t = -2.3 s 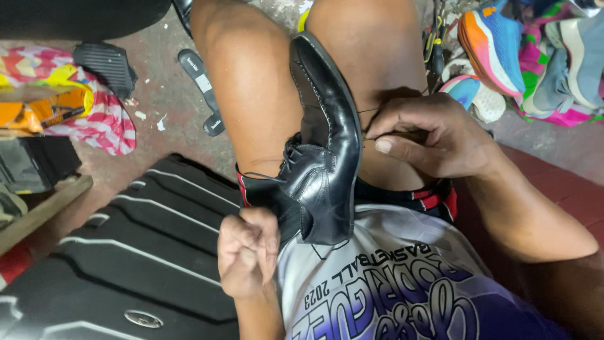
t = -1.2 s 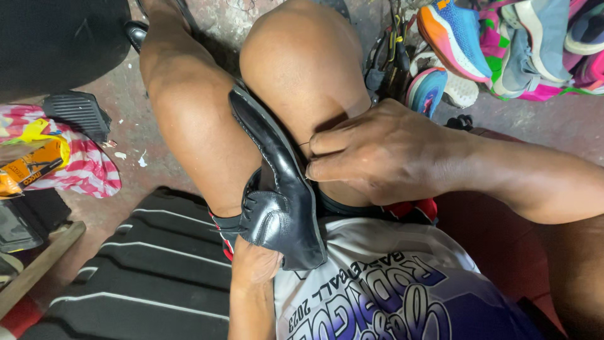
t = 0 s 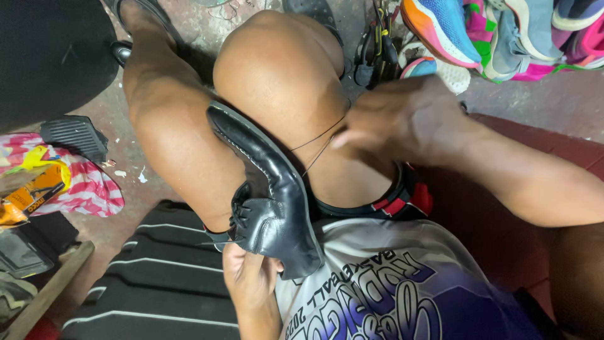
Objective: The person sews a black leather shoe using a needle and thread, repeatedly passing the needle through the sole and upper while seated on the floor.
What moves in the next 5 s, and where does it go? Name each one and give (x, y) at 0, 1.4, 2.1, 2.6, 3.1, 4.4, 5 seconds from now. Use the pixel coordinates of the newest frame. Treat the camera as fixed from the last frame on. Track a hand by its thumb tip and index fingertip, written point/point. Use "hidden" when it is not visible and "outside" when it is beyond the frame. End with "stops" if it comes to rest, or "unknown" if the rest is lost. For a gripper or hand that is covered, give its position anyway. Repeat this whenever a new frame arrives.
black leather shoe: (277, 194) (265, 192) (262, 172) (263, 171) (275, 174) (275, 198) (274, 193)
sewing awl needle: (323, 151) (302, 214) (344, 198) (385, 208) hidden (330, 182) (326, 179)
black thread: (319, 136) (333, 131) (340, 137) (353, 131) (331, 149) (340, 113) (338, 110)
left hand: (259, 239)/(267, 228) (209, 234)/(197, 203) (306, 222)/(277, 171) (316, 215)/(290, 171) (320, 221)/(266, 171) (277, 234)/(277, 228) (228, 275)/(236, 284)
right hand: (341, 149)/(353, 139) (297, 203)/(291, 191) (313, 222)/(309, 212) (347, 230)/(344, 215) (410, 45)/(413, 41) (295, 224)/(282, 139) (296, 216)/(281, 143)

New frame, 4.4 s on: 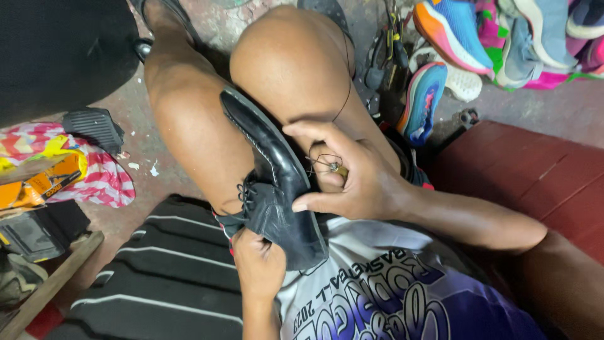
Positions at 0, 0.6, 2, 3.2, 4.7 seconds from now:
black leather shoe: (281, 184) (279, 177) (271, 189) (276, 163) (267, 182)
sewing awl needle: (334, 167) (331, 165) (310, 168) (313, 172) (275, 186)
black thread: (345, 102) (347, 101) (341, 103) (271, 71) (271, 71)
left hand: (283, 221)/(283, 215) (235, 263)/(242, 272) (262, 216)/(249, 202) (296, 237)/(292, 196) (266, 241)/(270, 201)
right hand: (299, 207)/(289, 125) (300, 200)/(288, 130) (318, 191)/(317, 170) (283, 182)/(302, 179) (312, 195)/(286, 181)

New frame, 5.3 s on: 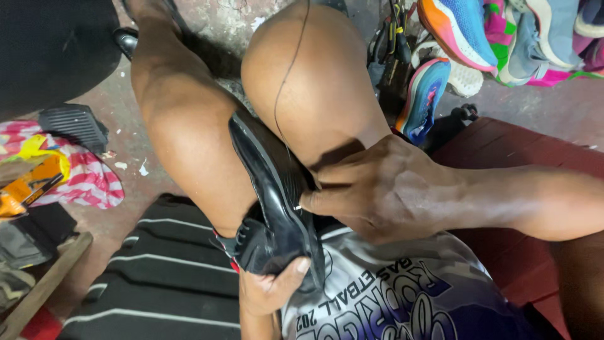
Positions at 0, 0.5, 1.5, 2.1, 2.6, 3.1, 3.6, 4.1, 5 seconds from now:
black leather shoe: (277, 208) (282, 194) (270, 201) (288, 199) (287, 198) (286, 201) (280, 205) (280, 202) (282, 211)
sewing awl needle: (300, 207) (303, 197) hidden (323, 183) (323, 182) (317, 198) (297, 206) (298, 212) (325, 175)
black thread: (283, 87) (283, 87) (283, 87) (283, 87) (283, 87) (275, 102) (266, 104) (272, 111) (276, 123)
left hand: (305, 259)/(297, 245) (314, 253)/(306, 243) (304, 248)/(298, 236) (204, 261)/(192, 252) (231, 295)/(234, 290) (275, 237)/(285, 234) (266, 235)/(269, 220) (266, 241)/(271, 225) (260, 246)/(260, 230)
right hand: (342, 206)/(308, 203) (343, 209)/(310, 191) (307, 213)/(301, 200) (332, 187)/(324, 181) (331, 184)/(318, 180) (322, 204)/(306, 198) (324, 205)/(302, 201) (331, 214)/(308, 206) (344, 177)/(368, 154)

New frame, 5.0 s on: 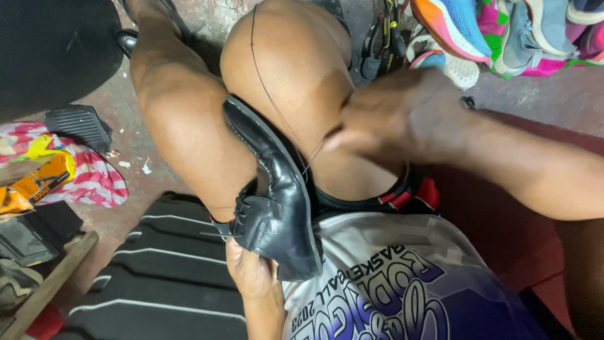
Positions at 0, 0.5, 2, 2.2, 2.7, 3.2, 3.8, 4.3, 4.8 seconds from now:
black leather shoe: (279, 194) (273, 165) (290, 177) (289, 177) (298, 177) (285, 192) (281, 193) (278, 195) (268, 204)
sewing awl needle: (319, 151) (341, 155) hidden hidden hidden (336, 170) (328, 174) (325, 172) (329, 183)
black thread: (269, 99) (271, 106) (327, 132) (289, 162) (322, 83) (315, 91) (316, 97) (309, 96) (311, 98)
left hand: (257, 228)/(257, 213) (302, 214)/(283, 200) (329, 208)/(270, 133) (327, 209)/(267, 131) (294, 212)/(268, 173) (271, 254)/(269, 240) (234, 258)/(234, 285) (245, 264)/(241, 259) (261, 224)/(259, 214)
right hand: (338, 152)/(363, 129) (342, 186)/(367, 155) (433, 30)/(437, 30) (488, 9)/(496, 13) (336, 173)/(308, 147) (307, 218)/(291, 135) (296, 213)/(275, 140) (295, 217)/(272, 139) (326, 223)/(301, 135)

